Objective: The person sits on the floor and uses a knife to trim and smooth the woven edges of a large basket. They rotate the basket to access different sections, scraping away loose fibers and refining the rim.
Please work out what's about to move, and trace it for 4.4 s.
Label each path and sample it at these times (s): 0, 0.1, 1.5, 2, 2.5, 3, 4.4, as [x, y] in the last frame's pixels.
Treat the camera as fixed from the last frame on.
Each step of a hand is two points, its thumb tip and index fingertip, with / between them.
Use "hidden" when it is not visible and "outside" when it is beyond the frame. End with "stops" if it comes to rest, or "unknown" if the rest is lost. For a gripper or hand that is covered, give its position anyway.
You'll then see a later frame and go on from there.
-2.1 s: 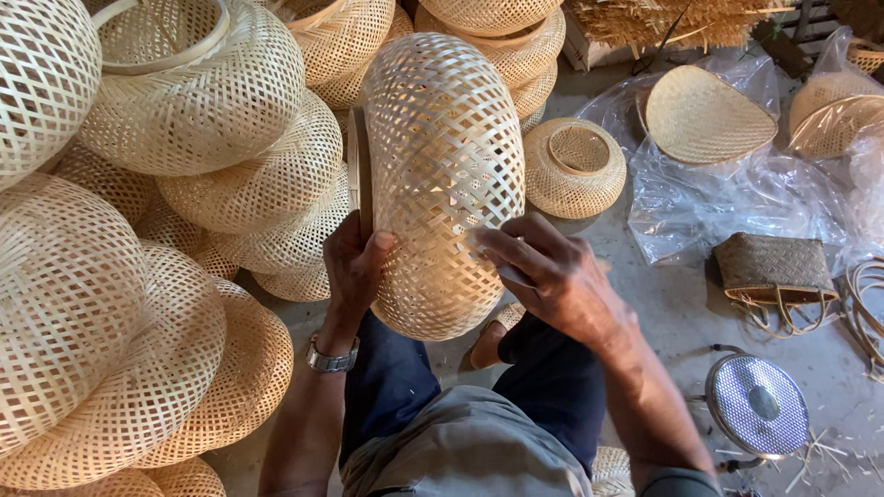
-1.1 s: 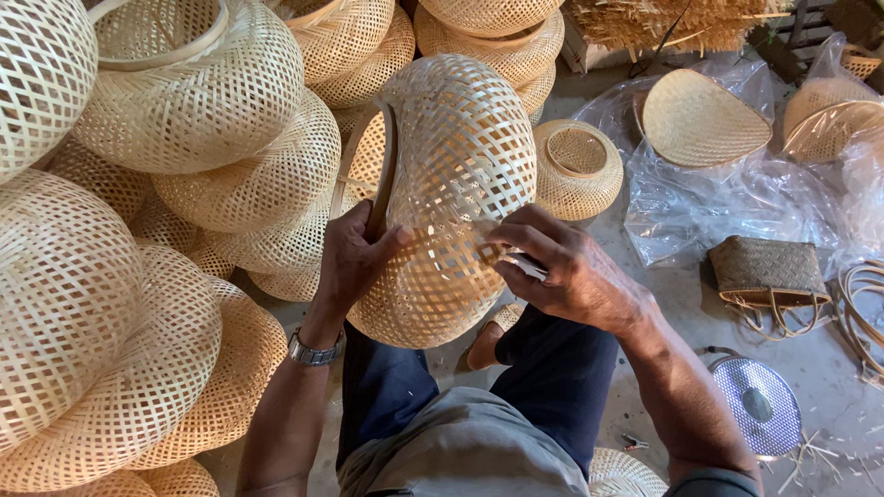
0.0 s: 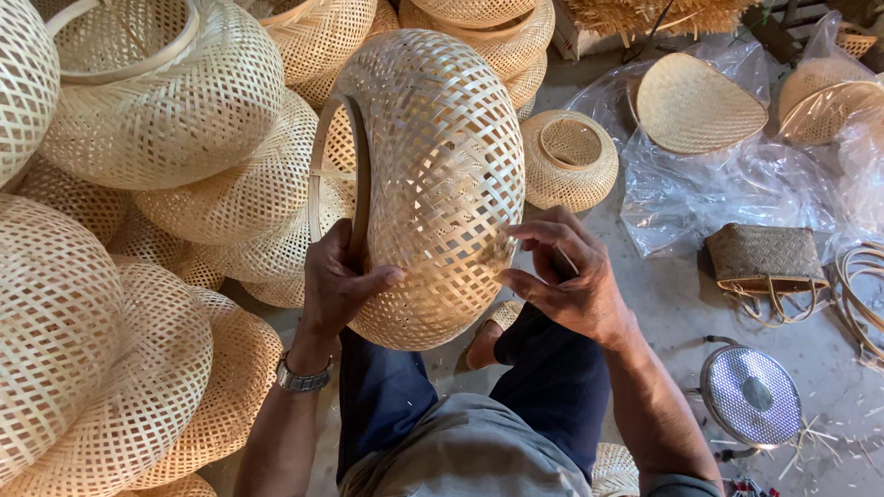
large round woven bamboo basket: [428, 189] [426, 183] [421, 191] [428, 194] [417, 191] [416, 189] [404, 182]
knife with wooden handle: [564, 264] [557, 263] hidden hidden [529, 275] [530, 274] [554, 273]
left hand: [404, 272]/[377, 243] [406, 275]/[379, 243] [402, 221]/[393, 204] [405, 224]/[397, 207] [392, 218]/[387, 202] [394, 224]/[387, 201] [366, 229]/[370, 218]
right hand: [501, 282]/[512, 230] [494, 283]/[505, 232] [494, 290]/[504, 227] [483, 296]/[484, 244] [477, 297]/[480, 244] [479, 298]/[482, 247] [511, 247]/[516, 223]

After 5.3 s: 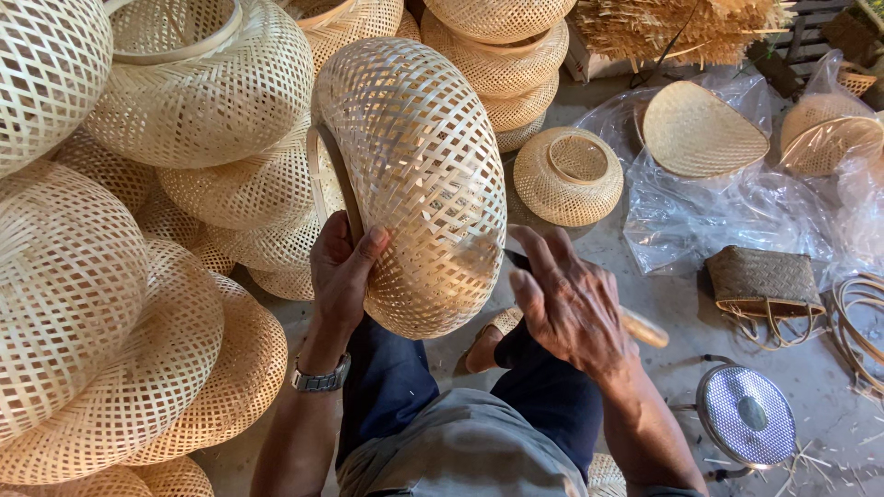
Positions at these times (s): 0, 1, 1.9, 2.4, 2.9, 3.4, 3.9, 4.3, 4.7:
large round woven bamboo basket: [412, 188] [393, 162] [395, 164] [396, 166] [421, 206] [421, 210] [420, 212] [417, 209] [418, 205]
knife with wooden handle: [583, 298] [577, 329] [573, 325] [576, 323] [547, 290] [550, 291] [547, 288] [545, 291] [532, 302]
left hand: [376, 230]/[381, 218] [379, 217]/[353, 198] [383, 228]/[357, 208] [383, 227]/[358, 211] [392, 214]/[372, 217] [401, 213]/[381, 216] [410, 214]/[385, 219] [416, 216]/[392, 222] [422, 219]/[389, 221]
right hand: [515, 275]/[518, 229] [492, 297]/[509, 252] [483, 289]/[502, 247] [487, 288]/[507, 245] [488, 291]/[484, 263] [496, 297]/[485, 261] [489, 302]/[482, 266] [495, 305]/[483, 268] [479, 310]/[467, 275]

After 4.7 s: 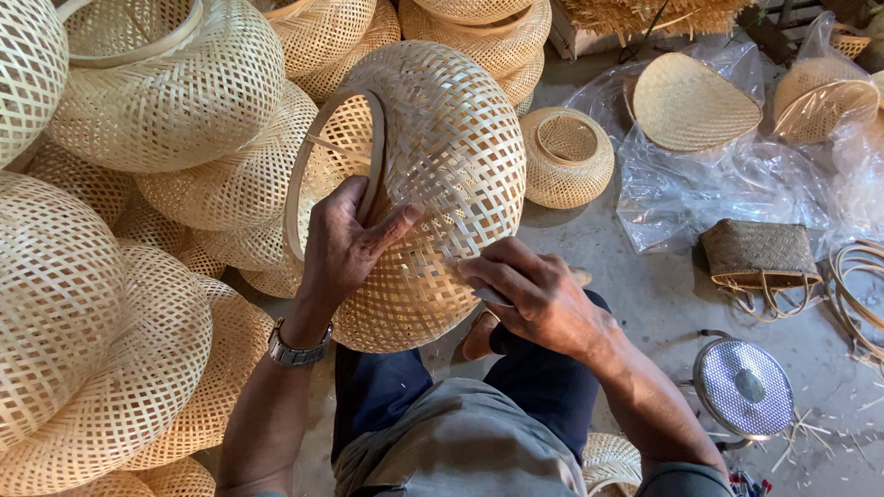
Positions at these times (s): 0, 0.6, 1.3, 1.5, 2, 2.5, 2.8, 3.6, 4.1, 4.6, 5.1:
large round woven bamboo basket: [413, 196] [415, 194] [411, 201] [409, 194] [411, 193] [404, 191] [405, 187] [402, 181] [397, 177] [431, 174] [431, 182]
knife with wooden handle: [532, 287] [529, 295] [526, 303] [527, 296] [532, 276] [533, 276] [533, 271] [529, 280] [527, 281] [555, 269] [540, 273]
left hand: [417, 210]/[385, 214] [415, 212]/[376, 222] [382, 194]/[381, 191] [401, 197]/[397, 177] [426, 200]/[419, 174] [432, 196]/[419, 174] [439, 189]/[422, 166] [451, 185]/[426, 162] [451, 183]/[427, 158] [411, 187]/[400, 166] [392, 199]/[387, 173]
right hand: [479, 298]/[466, 264] [498, 265]/[512, 225] [468, 314]/[507, 219] [488, 291]/[509, 237] [475, 300]/[477, 246] [476, 291]/[481, 244] [470, 295]/[473, 240] [460, 298]/[462, 247] [454, 293]/[459, 246] [500, 273]/[524, 233] [475, 289]/[488, 231]

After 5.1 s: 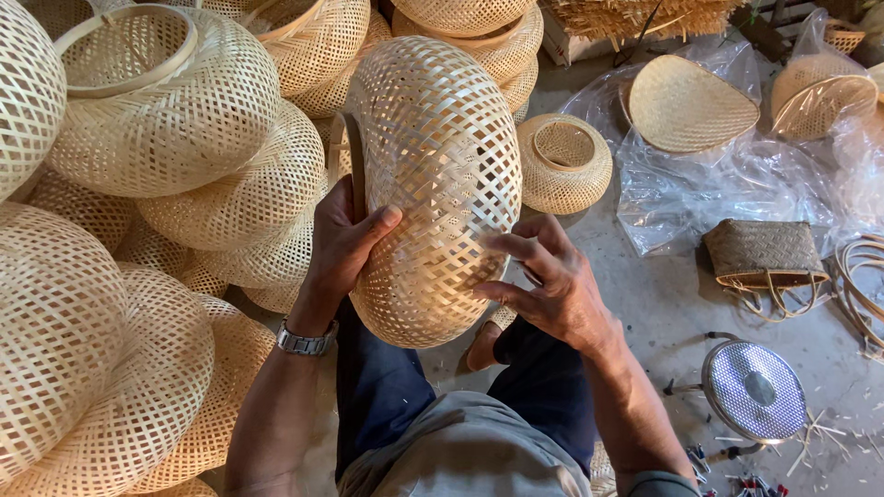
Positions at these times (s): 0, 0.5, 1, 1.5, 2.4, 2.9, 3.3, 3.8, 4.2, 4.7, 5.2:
large round woven bamboo basket: [432, 191] [439, 198] [433, 198] [417, 194] [422, 200] [416, 214] [413, 226] [443, 257] [468, 284] [468, 296] [448, 287]
knife with wooden handle: [545, 277] [528, 283] [569, 285] [538, 326] [538, 320] [507, 351] [513, 336] [516, 344] [536, 348] [554, 355] [569, 361]
left hand: [394, 209]/[388, 183] [396, 218]/[395, 186] [379, 212]/[382, 185] [369, 209]/[375, 181] [372, 226]/[379, 198] [355, 258]/[364, 219] [361, 279]/[364, 238] [377, 291]/[392, 254] [397, 301]/[419, 272] [392, 310]/[416, 276] [376, 322]/[399, 285]
right hand: [480, 295]/[491, 237] [473, 304]/[479, 251] [524, 259]/[533, 230] [534, 266]/[510, 264] [520, 285]/[522, 263] [472, 344]/[473, 298] [464, 333]/[471, 302] [478, 365]/[477, 306] [497, 381]/[496, 319] [533, 345]/[545, 307] [541, 325]/[543, 305]

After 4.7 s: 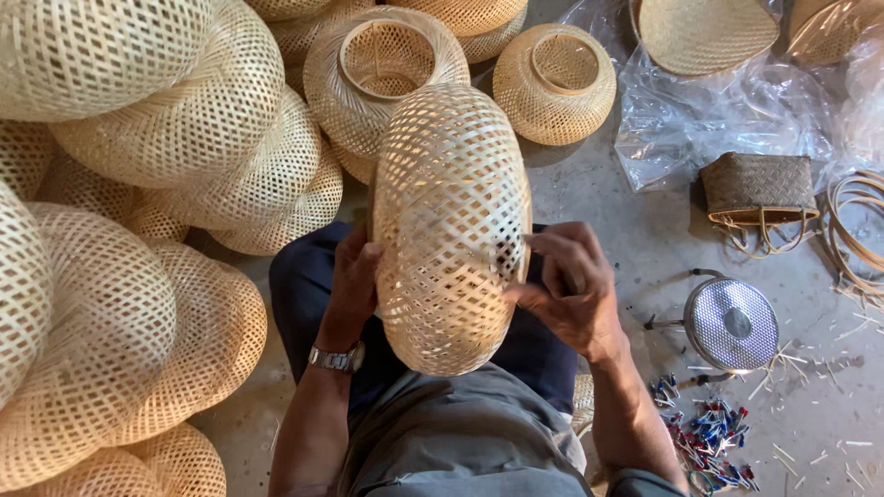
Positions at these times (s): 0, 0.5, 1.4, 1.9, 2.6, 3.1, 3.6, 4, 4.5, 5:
large round woven bamboo basket: [450, 229] [430, 219] [453, 158] [435, 168] [447, 182] [442, 175] [442, 175] [446, 172] [442, 161] [437, 153]
knife with wooden handle: [534, 286] [547, 291] [541, 253] [564, 256] [527, 254] [539, 260] [527, 251] [539, 249] [524, 246] [557, 276]
left hand: [373, 244]/[397, 208] [357, 256]/[380, 218] [340, 157]/[401, 156] [376, 153]/[397, 152] [399, 156]/[415, 163] [417, 140]/[432, 140] [433, 135]/[438, 147] [444, 127]/[454, 138] [440, 123]/[450, 131] [384, 135]/[400, 135]
right hand: [514, 277]/[527, 240] [522, 257]/[525, 237] [540, 214]/[521, 220] [532, 230]/[537, 213] [485, 275]/[488, 235] [483, 277]/[482, 231] [482, 267]/[488, 226] [476, 268]/[478, 224] [484, 256]/[488, 214] [522, 250]/[528, 231]

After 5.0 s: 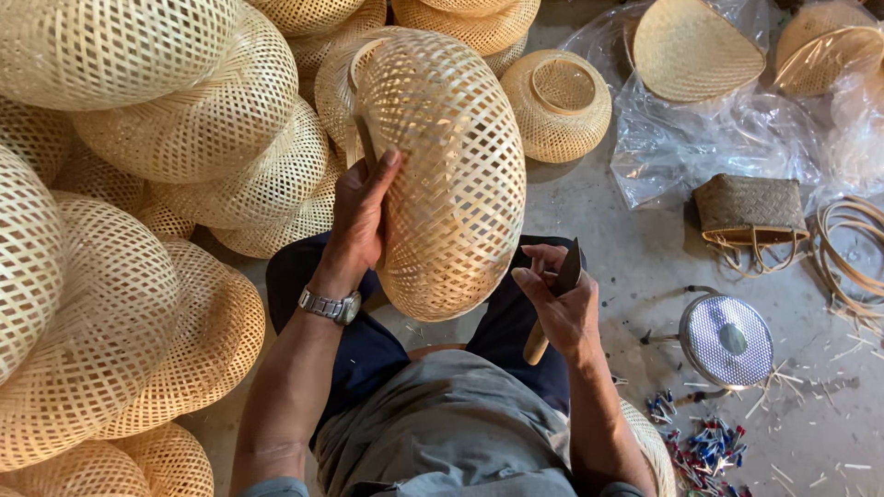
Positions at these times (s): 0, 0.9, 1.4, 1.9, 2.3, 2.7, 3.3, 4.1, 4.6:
large round woven bamboo basket: [439, 175] [421, 158] [416, 160] [412, 164] [403, 156] [409, 170] [430, 181] [437, 157] [431, 153]
knife with wooden handle: [555, 300] [514, 271] [510, 273] [500, 275] [534, 272] [521, 255] [521, 255] [538, 287] [527, 268]
left hand: [388, 156]/[403, 157] [402, 182]/[401, 163] [405, 191]/[400, 172] [390, 202]/[389, 190] [392, 218]/[388, 195] [373, 242]/[375, 211] [329, 234]/[363, 229] [360, 155]/[384, 163] [355, 166]/[382, 172]
right hand: [520, 273]/[527, 254] [478, 251]/[493, 230] [474, 255]/[490, 239] [462, 262]/[478, 238] [499, 247]/[514, 225] [526, 204]/[490, 200] [515, 220]/[497, 223] [514, 261]/[519, 238] [476, 254]/[489, 232]

